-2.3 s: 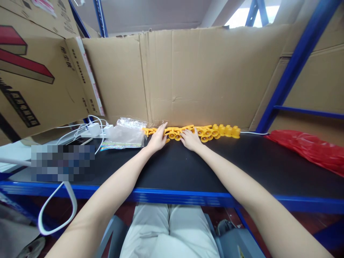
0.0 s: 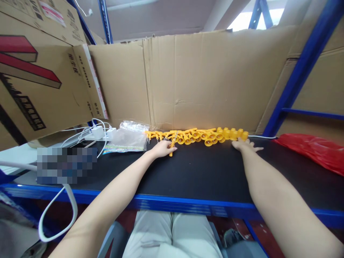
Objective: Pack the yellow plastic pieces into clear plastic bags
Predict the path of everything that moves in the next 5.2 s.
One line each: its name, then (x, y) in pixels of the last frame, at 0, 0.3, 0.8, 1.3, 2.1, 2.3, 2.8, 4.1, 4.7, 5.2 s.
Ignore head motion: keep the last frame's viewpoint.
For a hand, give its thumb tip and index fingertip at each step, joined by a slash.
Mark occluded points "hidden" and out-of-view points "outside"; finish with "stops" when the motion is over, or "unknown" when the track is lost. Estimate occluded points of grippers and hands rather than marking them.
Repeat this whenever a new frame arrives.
yellow T-handle corkscrew: (172, 148) (172, 148) (173, 147) (171, 141) stops
yellow plastic corkscrew sleeve: (245, 135) (247, 138) (250, 137) (223, 118) (195, 137) (193, 138) (194, 138) (185, 140) stops
left hand: (176, 149)/(173, 151) (176, 149)/(174, 150) (176, 149)/(173, 151) (171, 145)/(170, 140) (168, 146)/(168, 140) stops
right hand: (234, 140)/(240, 137) (236, 141)/(242, 140) (237, 142)/(242, 139) (220, 121)/(227, 117) (198, 142)/(195, 135) (195, 142)/(191, 136) (198, 142)/(194, 136) (187, 137)/(187, 139) (190, 145)/(189, 137) (188, 137)/(189, 144)

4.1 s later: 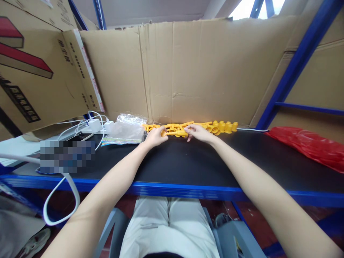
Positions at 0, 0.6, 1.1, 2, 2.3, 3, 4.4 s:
right hand: (184, 130)/(184, 132) (187, 137)/(186, 129) (185, 129)/(186, 136) (187, 124)/(187, 139) (187, 134)/(185, 130) (185, 134)/(183, 128) (185, 124)/(189, 134)

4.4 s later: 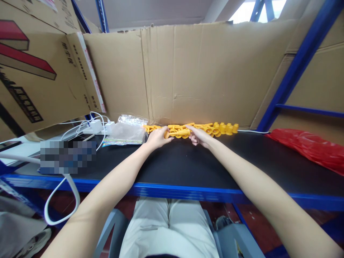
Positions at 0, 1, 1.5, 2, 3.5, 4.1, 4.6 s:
yellow T-handle corkscrew: (169, 134) (188, 115) (193, 125) stops
yellow plastic corkscrew sleeve: (184, 133) (198, 120) (199, 129) (197, 130) hidden hidden hidden
left hand: (173, 139)/(169, 133) (170, 136)/(166, 120) (165, 136)/(165, 126) (164, 140)/(163, 133) (166, 131)/(167, 130) (166, 124)/(165, 123) (164, 118)/(163, 118)
right hand: (186, 125)/(190, 135) (197, 119)/(200, 118) (196, 130)/(197, 127) (194, 135)/(196, 124) (202, 128)/(202, 128) stops

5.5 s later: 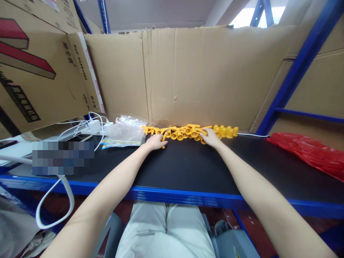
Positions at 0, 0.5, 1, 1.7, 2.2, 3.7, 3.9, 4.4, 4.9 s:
yellow plastic corkscrew sleeve: (235, 131) (235, 131) (235, 131) (235, 131) hidden (194, 137) (192, 137) (192, 137) (188, 138)
left hand: (167, 142)/(162, 143) (168, 144)/(165, 143) (168, 144)/(166, 143) (168, 144)/(166, 143) (168, 145)/(166, 143) (167, 142)/(166, 137) stops
right hand: (200, 133)/(201, 130) (201, 131)/(202, 128) (223, 123)/(223, 120) (237, 137)/(239, 131) unknown

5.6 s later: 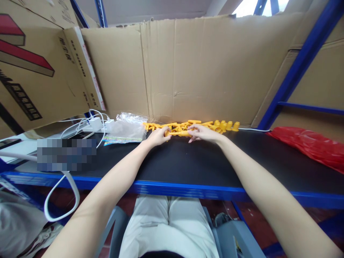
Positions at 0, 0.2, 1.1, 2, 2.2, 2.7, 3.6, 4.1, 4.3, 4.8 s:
right hand: (188, 132)/(187, 131) (187, 134)/(188, 132) (187, 133)/(188, 131) (188, 127)/(187, 134) (187, 134)/(187, 130) (186, 130)/(188, 135) (187, 134)/(190, 133) (187, 131)/(191, 135) (186, 129)/(193, 136) (187, 127)/(190, 134)

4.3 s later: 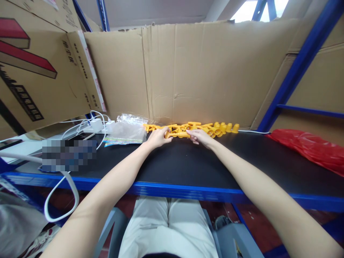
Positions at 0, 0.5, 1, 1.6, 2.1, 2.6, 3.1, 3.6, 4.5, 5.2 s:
yellow T-handle corkscrew: (170, 134) (170, 134) (171, 133) (204, 116) (196, 122) stops
yellow plastic corkscrew sleeve: (183, 134) (184, 134) (184, 133) (212, 121) (203, 129) stops
yellow T-handle corkscrew: hidden hidden hidden hidden hidden hidden hidden (162, 128) (163, 128) (166, 137)
left hand: (172, 138)/(170, 133) (172, 138)/(171, 133) (174, 137)/(172, 130) (174, 138)/(173, 128) (172, 140)/(171, 141) (170, 138)/(171, 137) (162, 136)/(166, 129) (165, 135)/(169, 133) (158, 129)/(161, 126) (167, 125)/(165, 126)
right hand: (186, 131)/(193, 137) (187, 129)/(190, 135) (188, 128)/(188, 135) (207, 123)/(213, 118) (201, 131)/(204, 126) (201, 132)/(202, 129) (204, 131)/(203, 126) (202, 132)/(201, 131) (201, 134)/(201, 130) (200, 137)/(202, 128)

